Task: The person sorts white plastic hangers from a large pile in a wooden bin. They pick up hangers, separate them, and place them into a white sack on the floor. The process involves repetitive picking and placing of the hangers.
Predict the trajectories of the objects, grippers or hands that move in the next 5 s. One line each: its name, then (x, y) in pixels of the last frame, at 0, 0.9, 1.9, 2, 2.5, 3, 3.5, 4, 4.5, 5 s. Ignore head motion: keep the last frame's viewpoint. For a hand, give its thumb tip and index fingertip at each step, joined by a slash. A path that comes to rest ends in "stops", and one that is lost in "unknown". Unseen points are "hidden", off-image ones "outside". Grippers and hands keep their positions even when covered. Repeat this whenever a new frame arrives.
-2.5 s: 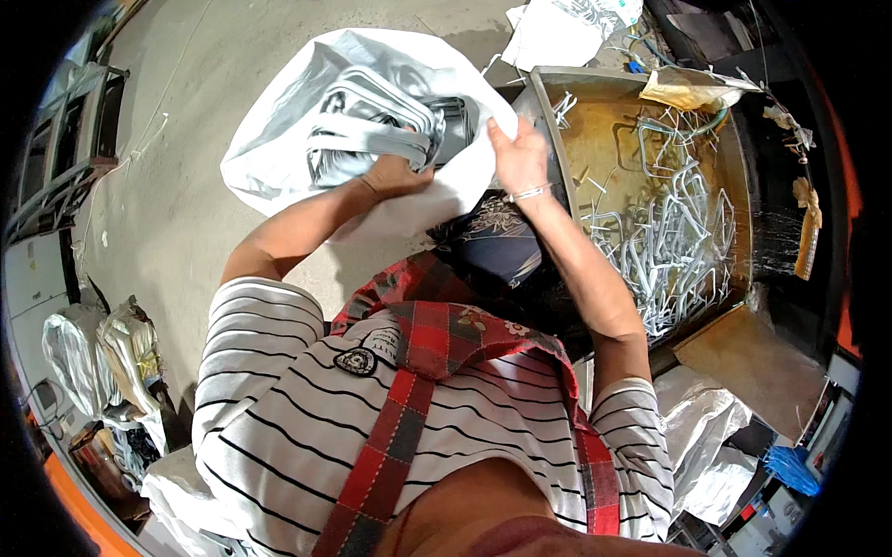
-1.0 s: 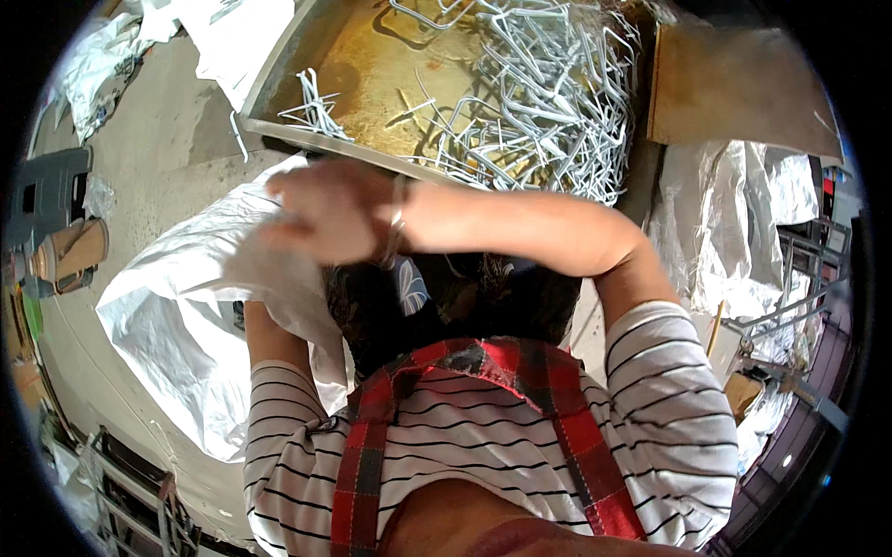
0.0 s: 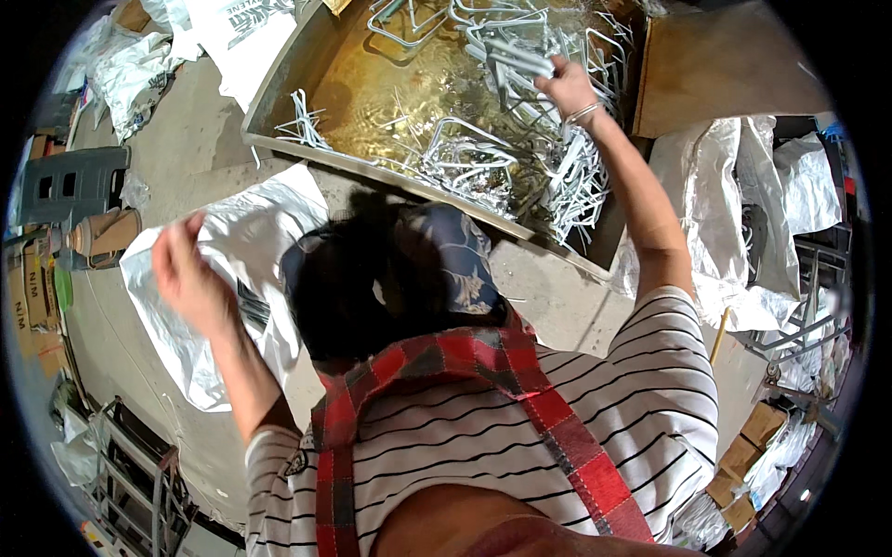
bunch of white plastic hangers: (509, 58) (425, 84) (309, 84) (331, 79) (377, 107) (334, 109) (421, 92) (422, 86) (389, 76) (374, 66)
left hand: (176, 227)/(185, 219) (379, 56)/(378, 51) (288, 78)/(294, 77) (310, 55)/(316, 63) (395, 52)/(393, 44) (333, 47)/(339, 40) (417, 65)/(430, 55) (435, 72)/(432, 59) (377, 45)/(378, 40) (313, 49)/(319, 40)
right hand: (538, 82)/(538, 70) (517, 49)/(503, 25) (565, 86)/(555, 75) (564, 76)/(548, 62) (426, 12)/outside (463, 142)/(465, 142) (510, 64)/(498, 44) (471, 36)/(471, 23) (479, 40)/(501, 7) (475, 95)/(475, 97)

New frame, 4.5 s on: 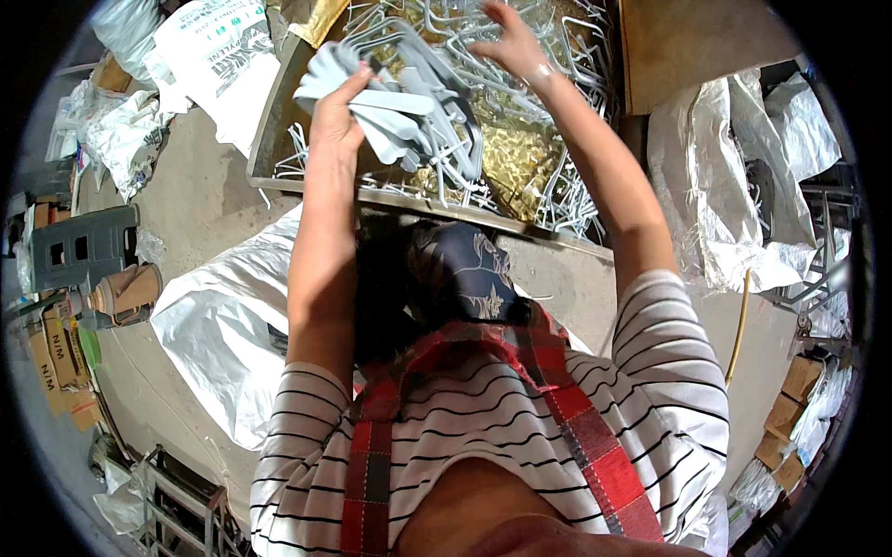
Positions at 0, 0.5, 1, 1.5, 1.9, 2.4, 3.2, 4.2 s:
bunch of white plastic hangers: (387, 100) (371, 91) (356, 90) (278, 113) (390, 95) (407, 103) (352, 95) (327, 81)
left hand: (371, 71)/(371, 66) (308, 84)/(313, 74) (280, 93)/(283, 85) (250, 96)/(254, 86) (412, 87)/(413, 79) (414, 82)/(415, 71) (297, 67)/(309, 68) (354, 69)/(336, 65)
right hand: (468, 50)/(482, 13) (473, 104)/(473, 105) (492, 86)/(486, 87) (578, 87)/(582, 92) (474, 53)/(461, 35) (422, 24)/(414, 4) (458, 117)/(466, 72) (719, 103)/(746, 85)

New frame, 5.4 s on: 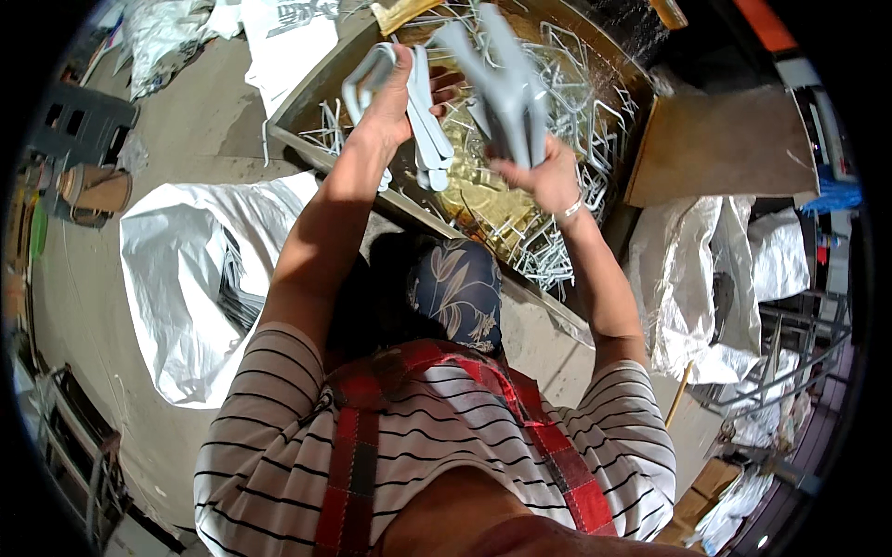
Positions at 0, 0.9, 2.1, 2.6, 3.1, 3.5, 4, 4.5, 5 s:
white woven sack: (202, 285) (202, 285) (229, 271) (216, 276) (203, 256) stops
bunch of white plastic hangers: (411, 109) (333, 151) (262, 268) (240, 276) (241, 268) stops
bunch of white plastic hangers: hidden hidden hidden hidden hidden hidden (476, 132) (409, 128) (424, 120)
left hand: (407, 53)/(448, 73) (247, 109)/(312, 67) (192, 369)/(200, 361) (177, 383)/(190, 381) (172, 330)/(153, 299) (455, 131)/(460, 98) (449, 142)/(449, 147) (418, 92)/(414, 100) (447, 102)/(444, 105)
right hand: (495, 167)/(500, 148) (413, 110)/(406, 105) (242, 261)/(249, 243) (226, 292)/(227, 267) (454, 130)/(457, 119) (508, 131)/(509, 125) (461, 173)/(465, 160) (541, 185)/(548, 168) (515, 200)/(511, 189)

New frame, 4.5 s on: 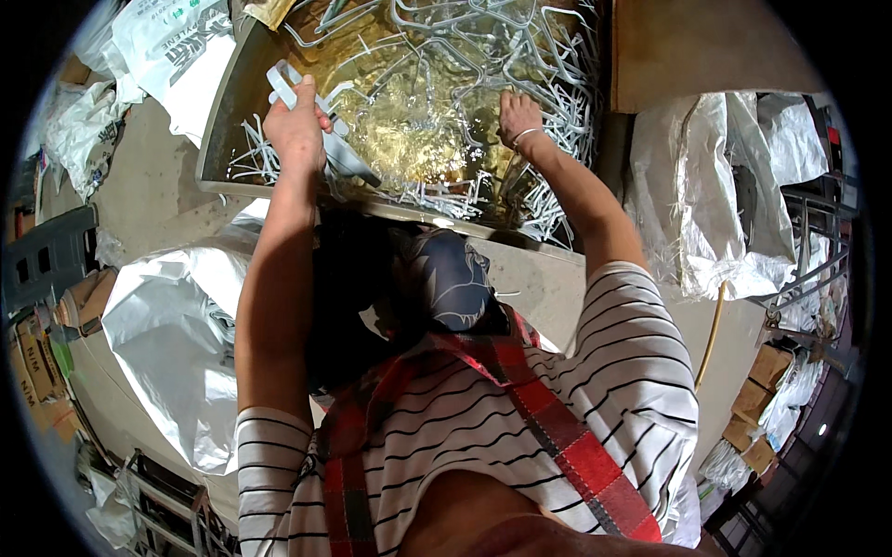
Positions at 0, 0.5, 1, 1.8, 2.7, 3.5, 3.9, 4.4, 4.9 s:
bunch of white plastic hangers: (321, 123) (330, 108) (318, 113) (424, 76) (256, 102) (285, 124) (361, 110) (318, 103) (266, 97)
left hand: (311, 81)/(313, 90) (346, 78)/(347, 81) (337, 79)/(341, 84) (449, 101)/(442, 76) (251, 61)/(268, 68) (283, 76)/(286, 67) (383, 79)/(384, 72) (328, 63)/(324, 62) (249, 53)/(260, 57)
right hand: (506, 113)/(509, 92) (480, 140)/(473, 129) (533, 146)/(536, 140) (486, 61)/(454, 36) (506, 65)/(515, 79) (425, 118)/(418, 113) (409, 57)/(394, 43) (453, 85)/(445, 78) (434, 130)/(433, 124)

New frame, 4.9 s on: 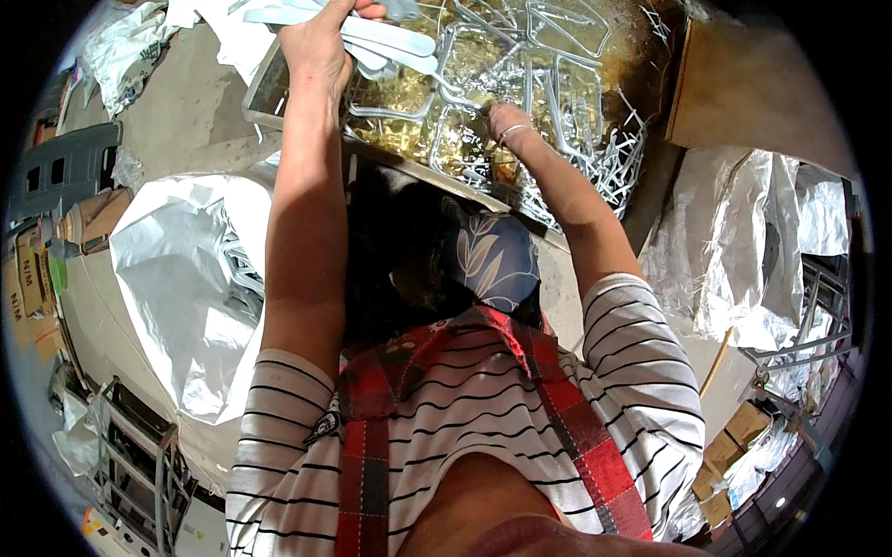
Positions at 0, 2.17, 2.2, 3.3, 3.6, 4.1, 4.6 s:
bunch of white plastic hangers: (355, 35) (419, 26) (413, 25) (433, 66) (428, 64) (469, 57) (379, 45)
left hand: outside (450, 36)/(423, 19) (435, 28)/(412, 15) (453, 31)/(456, 38) (426, 21)/(420, 23) (492, 80)/(474, 55) (383, 8)/(381, 2)
right hand: (493, 114)/(493, 109) outside outside (485, 75)/(508, 80) (516, 115)/(517, 116) (534, 61)/(528, 44) (538, 136)/(543, 123)

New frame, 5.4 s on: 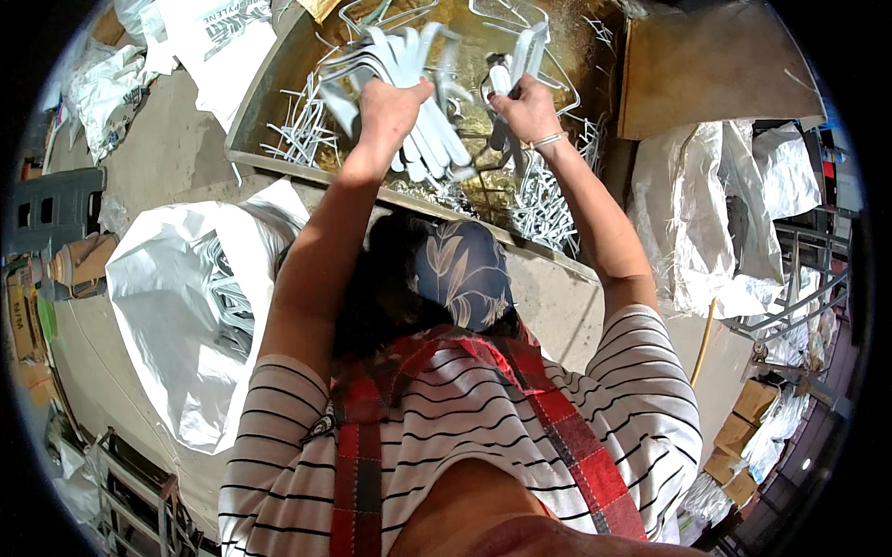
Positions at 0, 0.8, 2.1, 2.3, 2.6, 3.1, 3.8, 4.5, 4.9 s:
bunch of white plastic hangers: (401, 97) (384, 94) (408, 80) (388, 84) (352, 78) (359, 83) (385, 82) (358, 74) (346, 71)
left hand: (432, 86)/(422, 89) (372, 57)/(374, 56) (421, 80)/(419, 57) (399, 74)/(395, 62) (339, 54)/(344, 39) (361, 50)/(351, 45) (399, 66)/(403, 62) (299, 41)/(310, 31) (296, 41)/(307, 40)
right hand: (493, 98)/(504, 86) (465, 122)/(477, 119) (476, 45)/(451, 18) (457, 29)/(453, 1) (482, 73)/(485, 102) (517, 47)/(513, 56) (405, 21)/(409, 40) (414, 141)/(431, 149) (492, 85)/(473, 36)

